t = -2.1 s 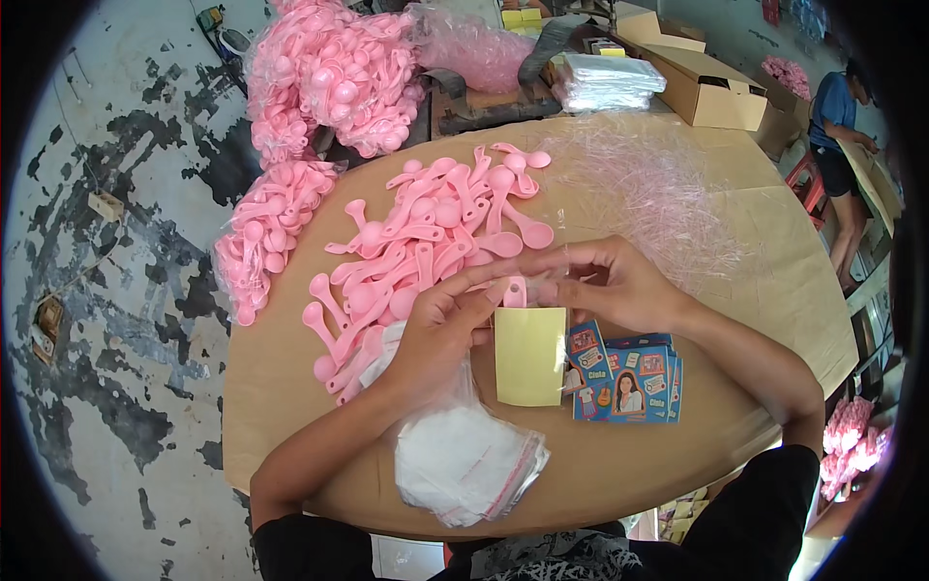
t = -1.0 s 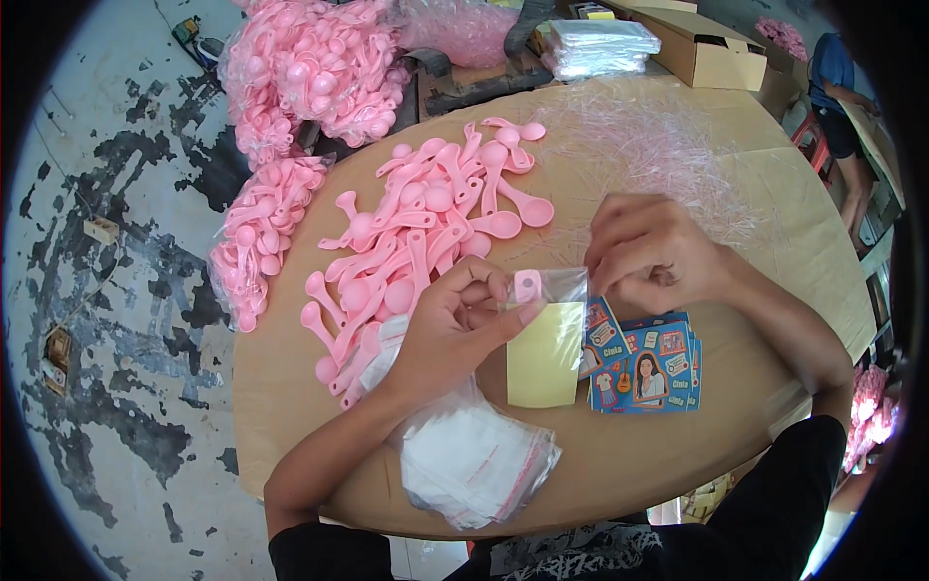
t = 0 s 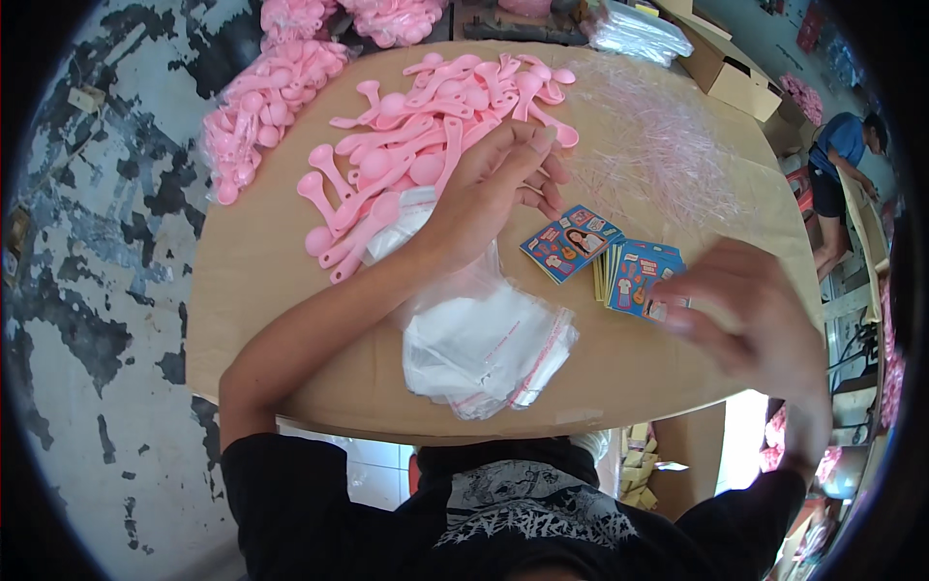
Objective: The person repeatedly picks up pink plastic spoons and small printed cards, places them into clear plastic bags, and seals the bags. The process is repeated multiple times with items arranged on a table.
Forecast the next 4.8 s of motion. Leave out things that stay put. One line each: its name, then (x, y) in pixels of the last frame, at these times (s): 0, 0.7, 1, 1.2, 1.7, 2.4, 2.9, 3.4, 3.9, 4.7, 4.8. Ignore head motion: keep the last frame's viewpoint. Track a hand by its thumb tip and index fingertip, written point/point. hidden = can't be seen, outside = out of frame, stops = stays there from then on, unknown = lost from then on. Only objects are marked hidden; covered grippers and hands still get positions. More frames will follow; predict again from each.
clear plastic bag: hidden (569, 227) (544, 147) (519, 156) (512, 158) (479, 137) (491, 143) (501, 144) (553, 164) (541, 163) (536, 165)
blue printed card with yellow back: (572, 240) (572, 240) (572, 240) (573, 248) (578, 202) (568, 141) (560, 170) (555, 171) (522, 165) (501, 171) (497, 174)
pink plastic spoon: (553, 126) (553, 126) (553, 126) (553, 126) (553, 126) (553, 126) (553, 126) (553, 126) (553, 126) (553, 126) (575, 121)
left hand: (540, 140)/(556, 156) (599, 296)/(537, 276) (591, 152)/(597, 152) (535, 119)/(553, 120) (533, 133)/(547, 137) (499, 111)/(516, 110) (523, 127)/(538, 122) (522, 138)/(544, 144) (552, 148)/(554, 113) (575, 168)/(564, 141) (573, 177)/(563, 158)
right hand: (670, 327)/(671, 297) (578, 206)/(570, 216) (611, 155)/(592, 172) (600, 234)/(589, 202) (583, 203)/(576, 176) (595, 142)/(577, 142) (584, 167)/(569, 166) (584, 173)/(570, 169) (572, 174)/(556, 172) (576, 121)/(587, 120) (565, 128)/(580, 122)

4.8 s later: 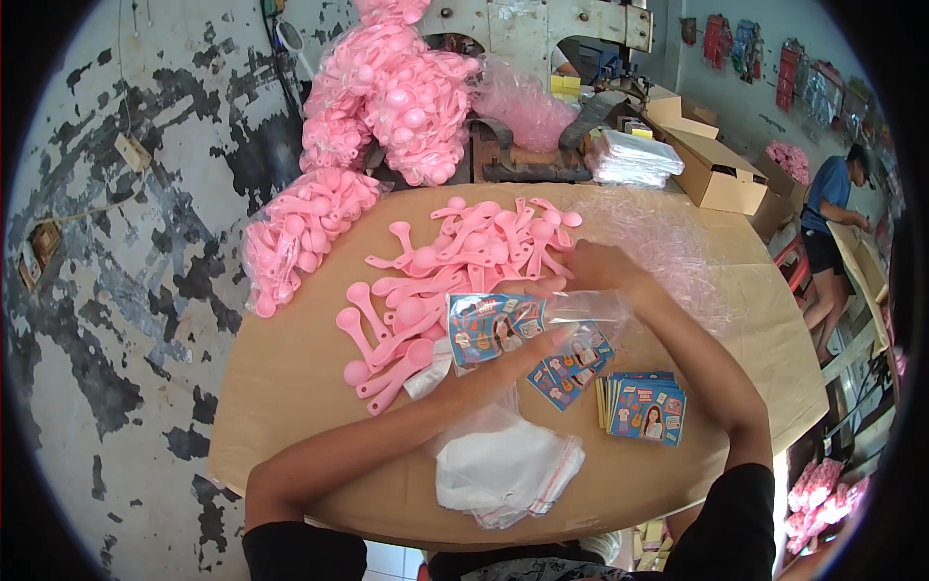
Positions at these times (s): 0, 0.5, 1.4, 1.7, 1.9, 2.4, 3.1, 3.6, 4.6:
clear plastic bag: (527, 322) (495, 302) (510, 295) (622, 256) (628, 268) (563, 297) (556, 372) (560, 380) (565, 378)
blue printed card with yellow back: (495, 327) (471, 305) (481, 300) (585, 275) (614, 283) (585, 324) (561, 395) stops
pink plastic spoon: (560, 267) (626, 239) (573, 281) (667, 243) (625, 286) (567, 307) (551, 359) (553, 368) (552, 371)
left hand: (556, 332)/(550, 311) (514, 297)/(503, 270) (524, 302)/(529, 286) (491, 274)/(522, 272) (499, 280)/(521, 269) (559, 349)/(559, 323) (529, 305)/(546, 304) (540, 324)/(551, 319) (552, 325)/(557, 301)
right hand: (552, 274)/(565, 265) (625, 251)/(621, 265) (593, 272)/(589, 276) (679, 199)/(693, 209) (662, 220)/(685, 225) (557, 217)/(556, 224) (581, 258)/(579, 251) (556, 310)/(558, 295) (565, 298)/(564, 285)

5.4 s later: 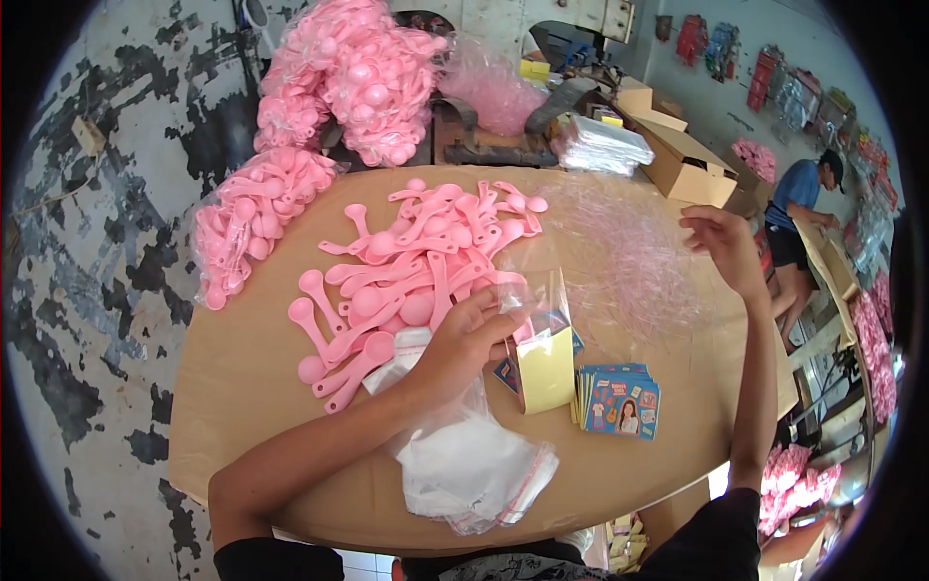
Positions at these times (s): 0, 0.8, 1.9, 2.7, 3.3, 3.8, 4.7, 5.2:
clear plastic bag: (540, 340) (536, 358) (548, 368) (546, 378) (565, 343) hidden hidden hidden
blue printed card with yellow back: (546, 370) (540, 383) (546, 381) (545, 390) (563, 355) hidden hidden hidden
pink plastic spoon: (528, 352) (525, 361) (531, 358) (529, 363) (546, 325) hidden hidden hidden
clear plastic bag: hidden hidden hidden hidden hidden hidden (500, 442) (563, 318)
left hand: (515, 301)/(526, 290) (513, 313)/(525, 299) (518, 326)/(535, 315) (508, 330)/(521, 345) (534, 335)/(525, 309) (533, 297)/(541, 297) (497, 274)/(521, 287) (549, 371)/(539, 384)
right hand: (694, 225)/(683, 213) (545, 338)/(528, 321) (574, 330)/(556, 312) (585, 347)/(574, 356) (585, 325)/(567, 287) (740, 430)/(744, 386) (512, 405)/(516, 403) (578, 289)/(580, 321)

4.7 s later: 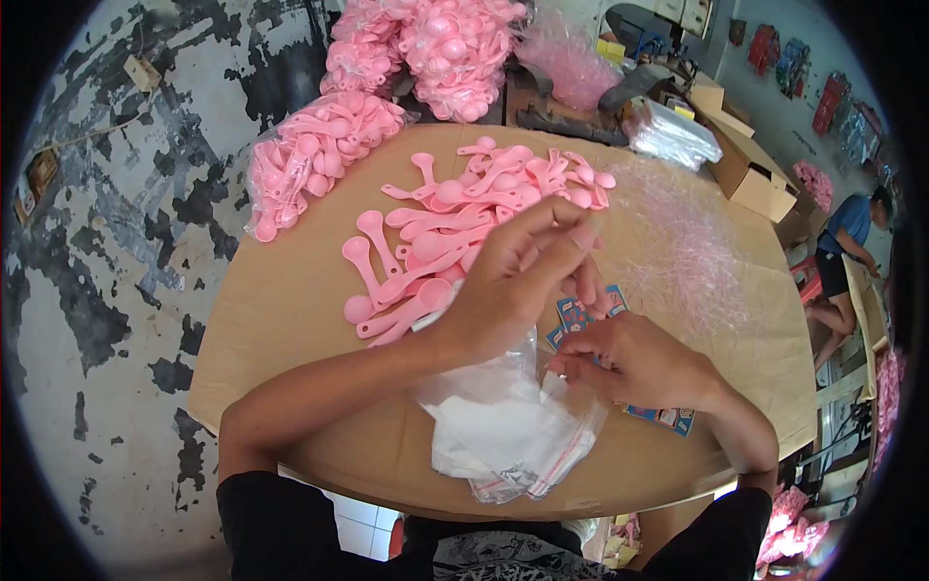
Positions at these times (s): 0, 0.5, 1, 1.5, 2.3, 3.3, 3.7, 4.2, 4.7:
clear plastic bag: (544, 407) (634, 286) (554, 253) (515, 244) (529, 246) (494, 235) (508, 238) (539, 253) (544, 253)
blue printed card with yellow back: (662, 410) (662, 410) (659, 393) (657, 347) (637, 280) (632, 277) (616, 302) (591, 276) (586, 278)
left hand: (584, 226)/(601, 246) (619, 333)/(598, 351) (586, 274)/(602, 276) (573, 280)/(576, 263) (561, 270)/(567, 259) (561, 252)/(562, 256) (578, 273)/(574, 261) (585, 285)/(590, 277) (562, 253)/(587, 253)
right hand: (565, 370)/(567, 370) (653, 260)/(648, 294) (650, 397)/(660, 358) (650, 343)/(639, 338) (637, 269)/(628, 268) (631, 263)/(624, 263) (615, 288)/(613, 287) (602, 302)/(588, 301) (596, 299)/(581, 296)

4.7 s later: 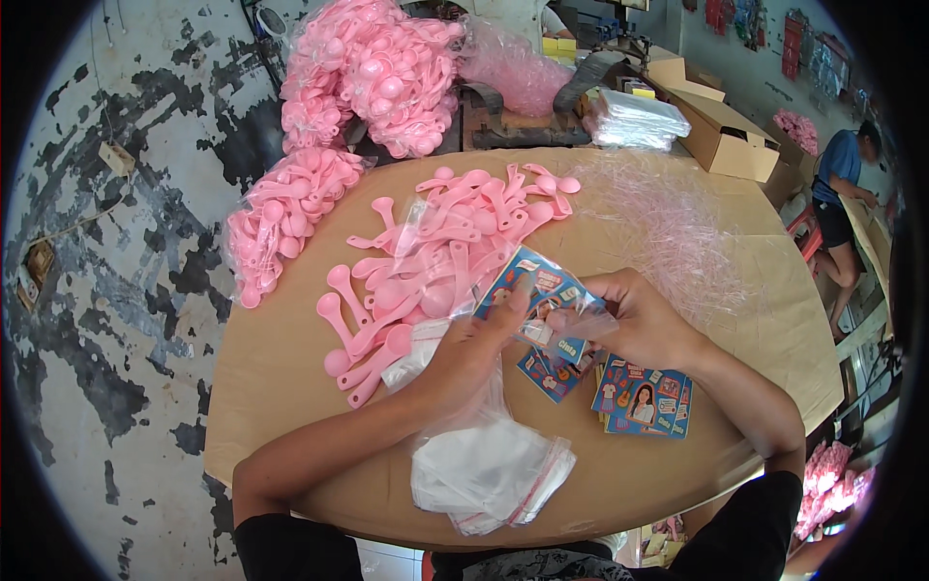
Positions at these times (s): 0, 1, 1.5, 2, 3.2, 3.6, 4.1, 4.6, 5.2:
clear plastic bag: (493, 283) (544, 343) (512, 307) (504, 310) (494, 307) (495, 312) (510, 312) (510, 319) (503, 301)
blue printed card with yellow back: (539, 302) (510, 343) (481, 310) (469, 310) (464, 308) (468, 315) (469, 314) (471, 321) (459, 304)
pink plastic spoon: (557, 199) (557, 199) (557, 199) (582, 175) (616, 289) (613, 304) (600, 314) (596, 311) (632, 281)
left hand: (508, 282)/(544, 273) (569, 375)/(555, 293) (537, 318)/(525, 271) (529, 314)/(506, 277) (493, 300)/(483, 265) (509, 315)/(488, 276) (515, 324)/(491, 273) (519, 334)/(497, 285) (503, 299)/(484, 260)
right hand: (555, 322)/(544, 319) (548, 334)/(538, 326) (612, 164)/(598, 169) (582, 182)/(590, 173) (660, 287)/(640, 293) (656, 299)/(632, 309) (649, 297)/(621, 304) (617, 319)/(606, 329) (668, 260)/(652, 270)

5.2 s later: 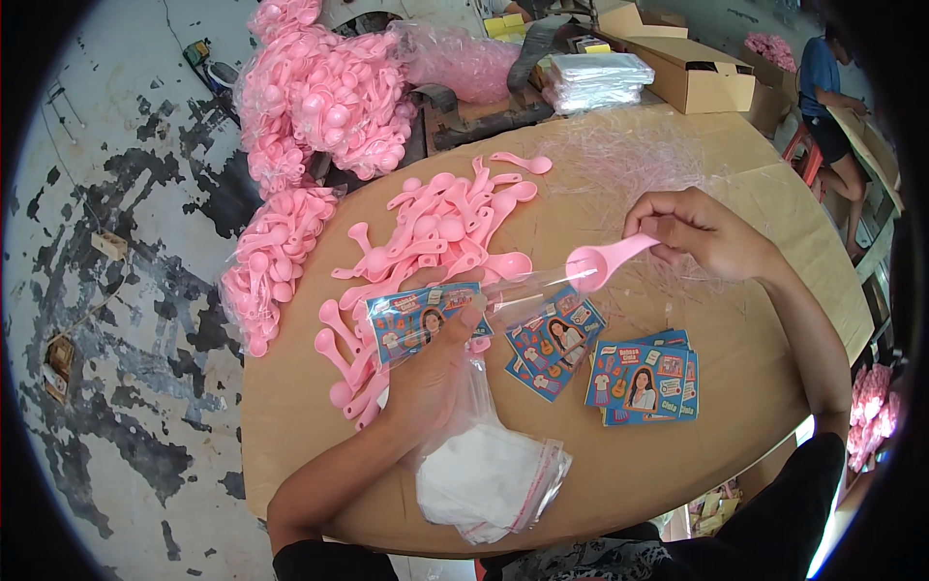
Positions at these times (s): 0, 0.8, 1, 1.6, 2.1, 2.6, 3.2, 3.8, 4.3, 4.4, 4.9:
clear plastic bag: (472, 309) (554, 224) (520, 311) (535, 345) (541, 365) (549, 372) (544, 347) (555, 342) (553, 346) (558, 362) (558, 364)
blue printed card with yellow back: (427, 322) (532, 244) (522, 339) (542, 378) (543, 392) (553, 398) (549, 379) (555, 374) stops
pink plastic spoon: (611, 257) (577, 211) (516, 295) (530, 348) (535, 362) (543, 368) (539, 352) (546, 349) stops
left hand: (468, 309)/(446, 272) (505, 327)/(485, 248) (553, 371)/(516, 263) (530, 336)/(548, 300) (490, 308)/(504, 274) (509, 323)/(514, 287) (493, 298)/(522, 275) (511, 314)/(537, 288) (516, 316)/(543, 292) (525, 321)/(548, 294) (517, 330)/(541, 324)
right hand: (645, 226)/(632, 240) (638, 99)/(638, 101) (521, 258)/(531, 251) (504, 256)/(504, 252) (516, 273)/(510, 257) (536, 293)/(538, 273) (734, 187)/(721, 188) (574, 326)/(561, 292) (574, 323)/(554, 308) (577, 314)/(557, 303) (604, 321)/(578, 325)

